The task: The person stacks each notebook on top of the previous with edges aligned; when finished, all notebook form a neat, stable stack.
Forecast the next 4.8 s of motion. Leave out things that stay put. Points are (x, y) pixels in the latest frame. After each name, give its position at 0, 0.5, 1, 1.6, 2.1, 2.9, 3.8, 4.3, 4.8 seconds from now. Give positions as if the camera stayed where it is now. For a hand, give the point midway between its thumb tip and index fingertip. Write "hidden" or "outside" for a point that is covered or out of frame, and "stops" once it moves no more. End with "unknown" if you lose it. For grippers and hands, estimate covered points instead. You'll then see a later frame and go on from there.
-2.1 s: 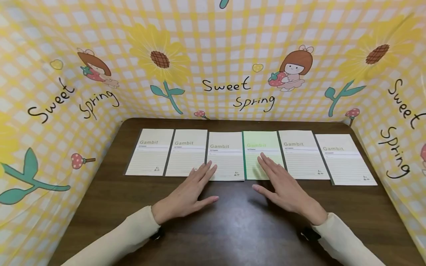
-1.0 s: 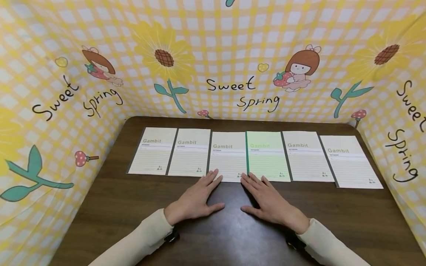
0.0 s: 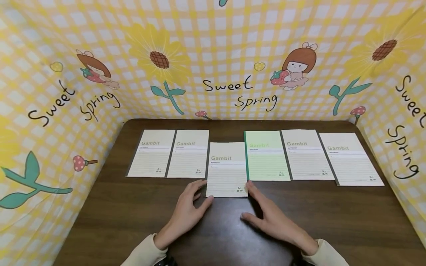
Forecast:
cream Gambit notebook with gray spine: (227, 168) (227, 170) (229, 169) (255, 160) (266, 155) (267, 154) (268, 156) stops
left hand: (204, 187) (196, 183) (203, 184) (228, 172) (240, 167) (241, 169) (243, 163) (268, 172) (297, 186)
right hand: (237, 196) (241, 184) (240, 183) (264, 174) (276, 169) (277, 171) (279, 170) (296, 175) (304, 178)

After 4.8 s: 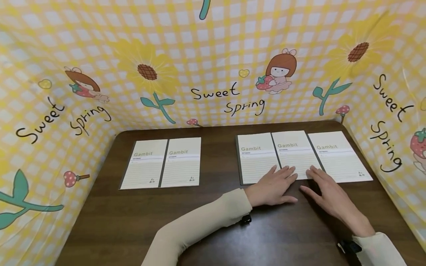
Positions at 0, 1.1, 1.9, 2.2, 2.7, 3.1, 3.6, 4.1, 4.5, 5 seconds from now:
cream Gambit notebook with gray spine: (296, 154) (303, 173) (305, 176) (305, 176) (307, 177) (305, 172) (282, 162) (262, 157) (259, 156) (258, 157)
left hand: (289, 186) (296, 214) (289, 190) (282, 184) (282, 186) (279, 184) (256, 175) (237, 169) (233, 168) (233, 169)
right hand: (295, 178) (303, 201) (322, 192) (323, 192) (321, 195) (321, 193) (296, 178) (276, 170) (271, 169) (270, 172)

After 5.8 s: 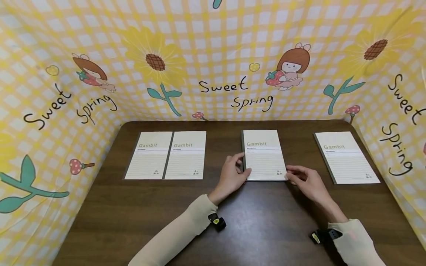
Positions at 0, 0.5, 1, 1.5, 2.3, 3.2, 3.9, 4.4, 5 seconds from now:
cream Gambit notebook with gray spine: (345, 157) (345, 157) (345, 157) (345, 157) (341, 157) (325, 170) (318, 183) stops
left hand: (241, 162) (271, 177) (306, 190) (319, 190) (324, 190) (302, 206) (290, 220) (296, 200) (288, 189)
right hand: (278, 170) (298, 176) (334, 181) (353, 181) (348, 185) (324, 206) (313, 222) (329, 207) (339, 204)

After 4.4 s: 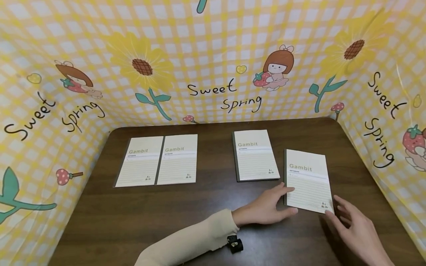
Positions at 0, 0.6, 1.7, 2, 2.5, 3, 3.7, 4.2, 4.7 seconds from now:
cream Gambit notebook with gray spine: (308, 180) (308, 181) (303, 176) (284, 165) (263, 154) (257, 154) stops
left hand: (287, 197) (280, 187) (270, 184) (255, 174) (238, 166) (232, 166) stops
right hand: (320, 202) (329, 199) (313, 192) (295, 179) (275, 164) (268, 162) stops

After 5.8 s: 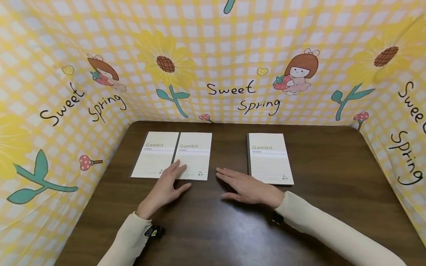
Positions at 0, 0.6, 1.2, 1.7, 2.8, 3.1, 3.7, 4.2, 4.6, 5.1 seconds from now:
cream Gambit notebook with gray spine: (192, 155) (193, 155) (204, 165) (216, 172) (217, 175) (218, 185) (221, 187) (235, 174) (258, 165) (272, 156)
left hand: (182, 174) (184, 179) (199, 195) (213, 208) (188, 183) (189, 190) (193, 190) (207, 179) (229, 170) (244, 162)
right hand: (212, 183) (196, 186) (213, 197) (226, 206) (234, 187) (233, 194) (233, 195) (248, 185) (269, 176) (283, 166)

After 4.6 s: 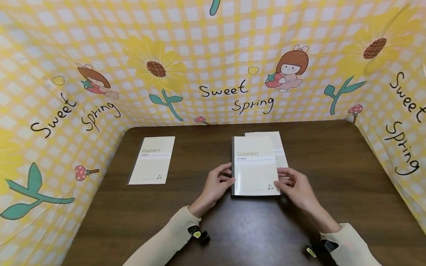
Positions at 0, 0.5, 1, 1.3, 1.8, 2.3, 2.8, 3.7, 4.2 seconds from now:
cream Gambit notebook with gray spine: (254, 165) (268, 155) (267, 156) stops
left hand: (226, 171) (241, 162) (240, 162) (240, 162) (240, 163) (240, 163) (233, 165) (163, 179) (141, 181)
right hand: (266, 175) (280, 164) (279, 165) (279, 165) (278, 165) (278, 165) (274, 161) (207, 180) (170, 189)

